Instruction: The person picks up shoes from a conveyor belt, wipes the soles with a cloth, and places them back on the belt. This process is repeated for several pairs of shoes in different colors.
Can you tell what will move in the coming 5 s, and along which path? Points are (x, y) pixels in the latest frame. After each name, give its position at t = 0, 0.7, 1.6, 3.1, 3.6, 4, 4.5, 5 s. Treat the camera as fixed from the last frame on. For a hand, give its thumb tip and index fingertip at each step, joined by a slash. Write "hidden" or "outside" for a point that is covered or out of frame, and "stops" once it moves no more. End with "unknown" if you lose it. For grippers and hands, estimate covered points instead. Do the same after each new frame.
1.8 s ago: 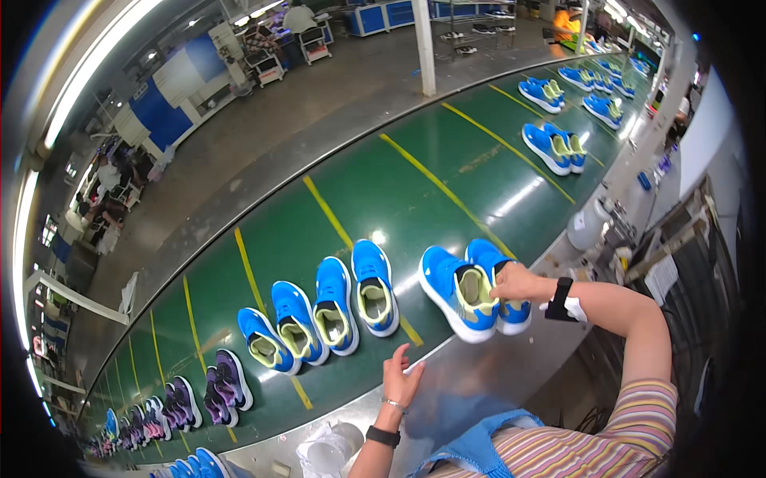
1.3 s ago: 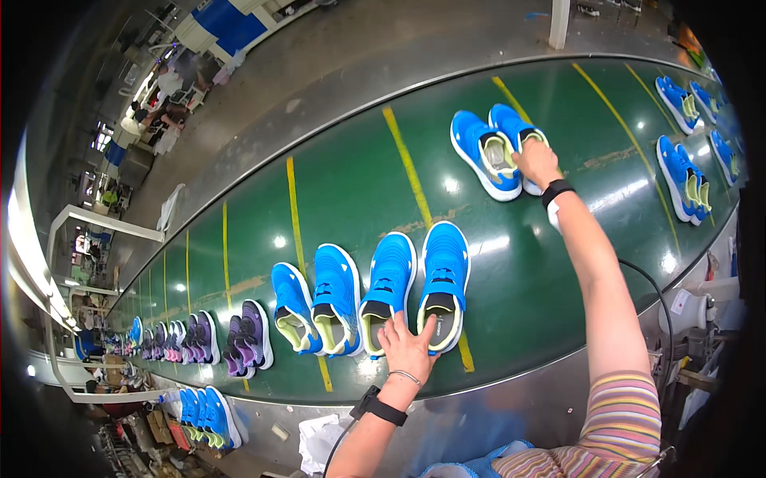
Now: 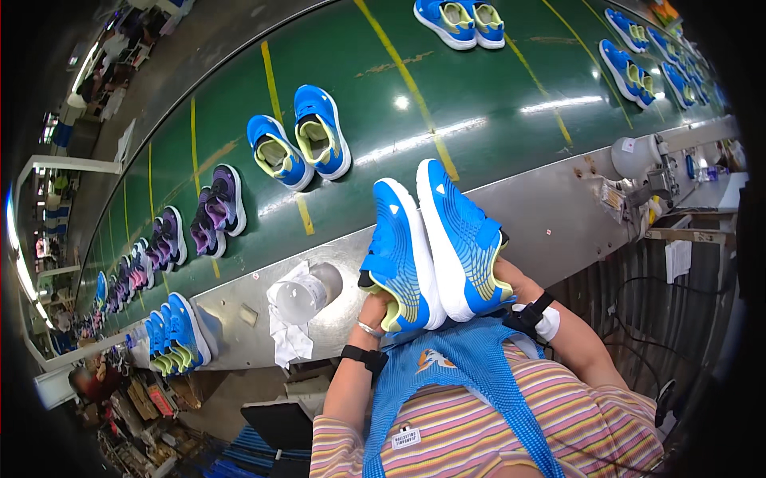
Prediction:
blue sneaker with lime lining: (403, 256) (395, 275) (376, 284) (360, 258) (382, 251) (396, 205) (453, 83) (445, 82)
blue sneaker with lime lining: (461, 241) (458, 260) (460, 269) (423, 252) (433, 261) (450, 176) (493, 71) (490, 77)
blue sneaker with lime lining: (279, 152) (279, 152) (279, 152) (279, 152) (279, 152) (279, 152) (281, 141) (330, 266)
blue sneaker with lime lining: (321, 131) (321, 131) (321, 131) (321, 131) (321, 131) (321, 131) (333, 120) (386, 265)
small white cloth: hidden hidden hidden hidden (479, 282) (463, 284) (444, 285) (425, 287)
left hand: (396, 288)/(399, 274) (382, 289)/(385, 272) (373, 319)/(343, 289) (332, 250)/(361, 241) (366, 269)/(383, 264) (377, 252)/(363, 229) (343, 181)/(333, 151) (373, 342)/(379, 324)
right hand: (471, 262)/(460, 251) (476, 282)/(469, 257) (488, 297)/(496, 255) (465, 220)/(432, 219) (459, 281)/(464, 271) (449, 227)/(467, 222) (494, 114)/(507, 108) (405, 307)/(417, 270)

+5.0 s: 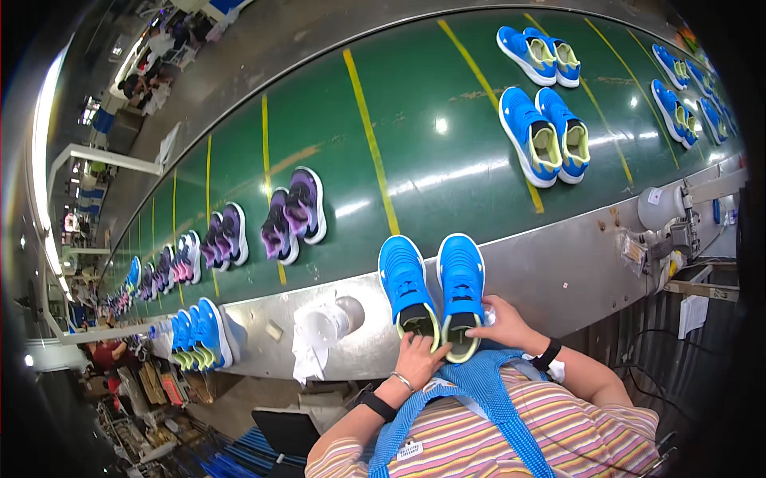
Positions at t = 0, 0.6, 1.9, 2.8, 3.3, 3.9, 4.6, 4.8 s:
blue sneaker with lime lining: (408, 290) (409, 309) (389, 329) (404, 311) (387, 311) (384, 300) (401, 287) (404, 277)
blue sneaker with lime lining: (461, 294) (461, 306) (476, 329) (452, 307) (458, 306) (459, 290) (449, 294) (449, 280)
small white cloth: (488, 315) hidden hidden (496, 319) (496, 325) (495, 333) hidden hidden
left hand: (434, 361)/(443, 345) (399, 342)/(405, 328) (372, 350)/(364, 324) (389, 342)/(365, 315) (360, 314)/(371, 305) (347, 297)/(369, 296) (369, 293)/(393, 288) (374, 299)/(389, 297)
right hand: (471, 332)/(481, 300) (484, 333)/(473, 320) (492, 357)/(500, 317) (474, 332)/(487, 295) (472, 307)/(466, 307) (476, 300)/(472, 282) (467, 294)/(444, 288) (478, 310)/(477, 305)

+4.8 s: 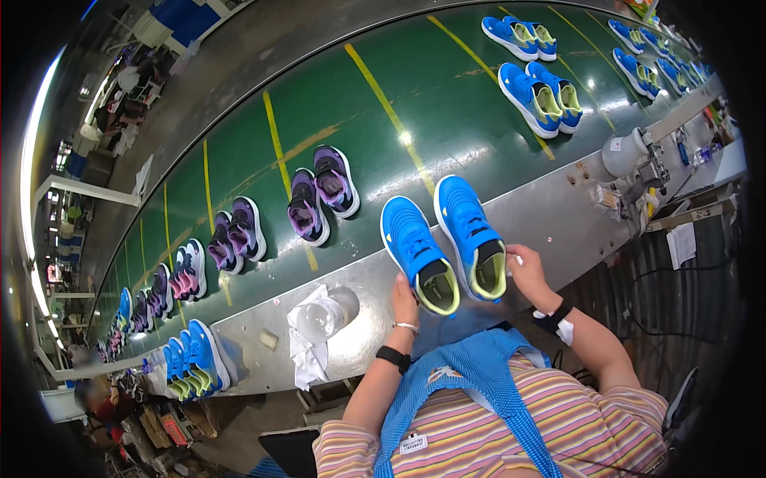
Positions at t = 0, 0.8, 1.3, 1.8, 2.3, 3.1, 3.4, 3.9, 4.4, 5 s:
blue sneaker with lime lining: (419, 255) (416, 237) (440, 254) (348, 76) (351, 88) stops
blue sneaker with lime lining: (470, 237) (473, 215) (473, 227) (384, 61) (387, 54) stops
black and purple sneaker: (308, 207) (308, 207) (308, 207) (308, 207) (321, 224) (352, 319) stops
black and purple sneaker: (336, 182) (336, 182) (336, 182) (336, 182) (348, 197) (401, 287) (398, 288) (395, 294) (390, 297) (393, 306)
small white cloth: hidden hidden hidden hidden (425, 148) (419, 269) (412, 277) (420, 284) (419, 290) (442, 321)
left hand: (398, 276)/(409, 275) (440, 270)/(398, 254) (467, 304)/(421, 284) (356, 245)/(330, 215) (365, 243)/(352, 234) (423, 325)/(407, 283) (415, 326)/(402, 287) (410, 329)/(399, 289) (406, 329)/(392, 291) (346, 355)/(322, 331)
right hand: (504, 255)/(501, 253) (459, 273)/(467, 273) (473, 287)/(488, 274) (381, 81)/(390, 77) (414, 149)/(416, 152) (419, 267)/(419, 263) (417, 276)/(412, 271) (425, 285)/(421, 282) (428, 294)/(422, 291) (433, 326)/(431, 315)

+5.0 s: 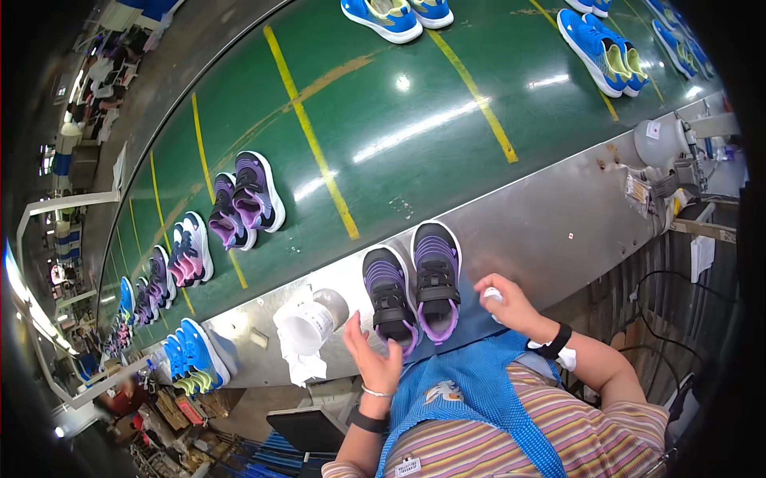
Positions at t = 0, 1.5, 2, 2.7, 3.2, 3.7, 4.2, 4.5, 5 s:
black and purple sneaker: (390, 299) (388, 296) (374, 315) (375, 311) (322, 348) stops
black and purple sneaker: (437, 281) (440, 285) (443, 305) (443, 308) (377, 372) (355, 436) (317, 438) (305, 433) (332, 424)
small white cloth: (491, 298) hidden (489, 305) (492, 312) (467, 342) (316, 319) (305, 307) (297, 315) (365, 402)
left hand: (387, 340)/(358, 316) (383, 334)/(389, 318) (372, 335)/(357, 308) (369, 340)/(350, 312) (345, 339)/(344, 318) (338, 418)/(342, 400) (301, 427)/(307, 409) (290, 429)/(287, 406) (334, 434)/(323, 407)
right hand: (482, 303)/(478, 291) (474, 304)/(451, 299) (474, 348)/(453, 288) (475, 345)/(464, 289) (448, 370)/(432, 330) (296, 348)/(293, 343) (295, 334)/(284, 331) (283, 341)/(267, 335) (320, 430)/(323, 421)

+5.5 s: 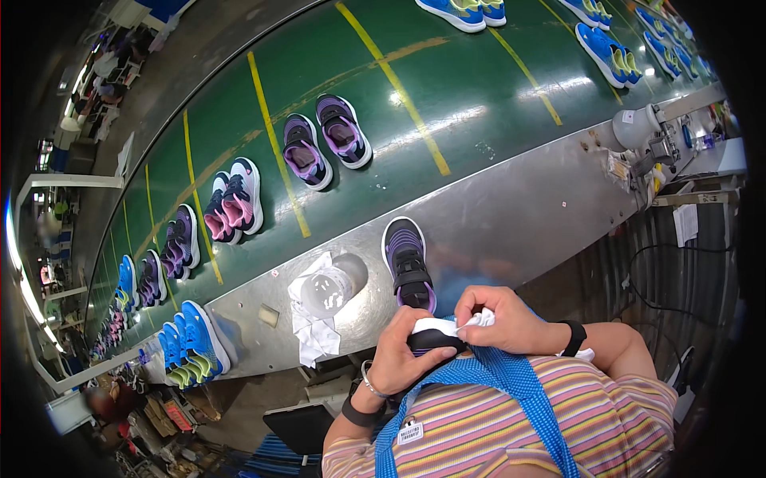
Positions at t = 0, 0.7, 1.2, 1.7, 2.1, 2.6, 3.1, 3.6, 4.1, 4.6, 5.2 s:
black and purple sneaker: (408, 266) (408, 266) (408, 266) (408, 266) (403, 276) (385, 281) (384, 271) (374, 275) (364, 267) (371, 337) (406, 387)
black and purple sneaker: (433, 341) (428, 345) (472, 282) (455, 253) (453, 258) (447, 261) (438, 257) (451, 246) (445, 233) (420, 249) (420, 249)
small white cloth: (476, 320) (468, 323) (523, 265) (505, 221) (501, 225) (501, 225) (501, 225) (501, 225) (501, 225) (484, 223) (383, 374)
left hand: (448, 350)/(432, 320) (440, 356)/(425, 326) (479, 249)/(460, 232) (391, 300)/(363, 270) (403, 302)/(381, 273) (389, 310)/(353, 280) (372, 284)/(364, 267) (346, 270)/(368, 268) (335, 260)/(360, 252) (348, 326)/(359, 309) (412, 339)/(425, 345)
right hand: (459, 334)/(463, 325) (452, 335)/(453, 327) (517, 259)/(515, 252) (513, 229)/(510, 209) (471, 281)/(471, 243) (460, 288)/(470, 241) (447, 270)/(449, 240) (465, 233)/(447, 234) (460, 224)/(434, 228) (486, 227)/(487, 215) (395, 371)/(378, 374)

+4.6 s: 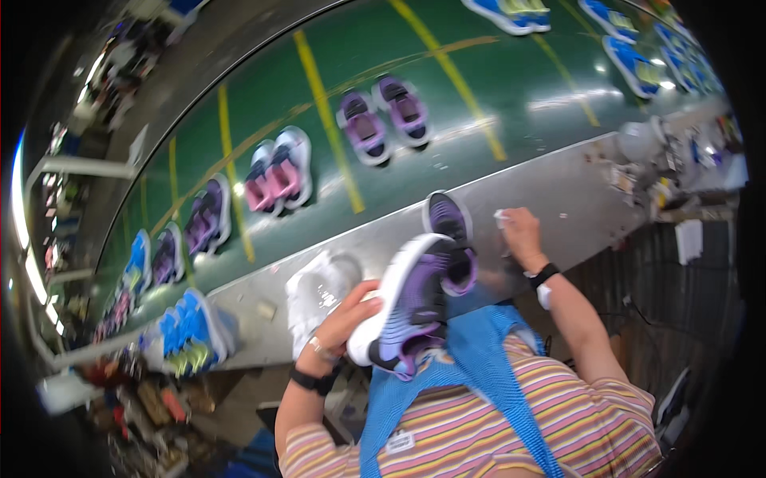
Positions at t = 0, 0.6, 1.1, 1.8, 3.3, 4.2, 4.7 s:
black and purple sneaker: (405, 306) (433, 360) (437, 360) (411, 359) (381, 375) (367, 375) (355, 360)
small white cloth: (503, 219) (416, 341) (424, 342) (419, 328) (365, 324) (376, 340) (365, 318)
left hand: (380, 299)/(388, 286) (440, 313)/(450, 322) (443, 325)/(453, 334) (416, 376)/(403, 321) (392, 386)/(379, 349) (375, 386)/(363, 355) (340, 359)/(347, 330)
right hand: (504, 223)/(506, 211) (429, 336)/(413, 337) (440, 343)/(418, 342) (419, 331)/(409, 324) (353, 335)/(356, 326) (356, 357)/(368, 346) (347, 313)/(352, 310)

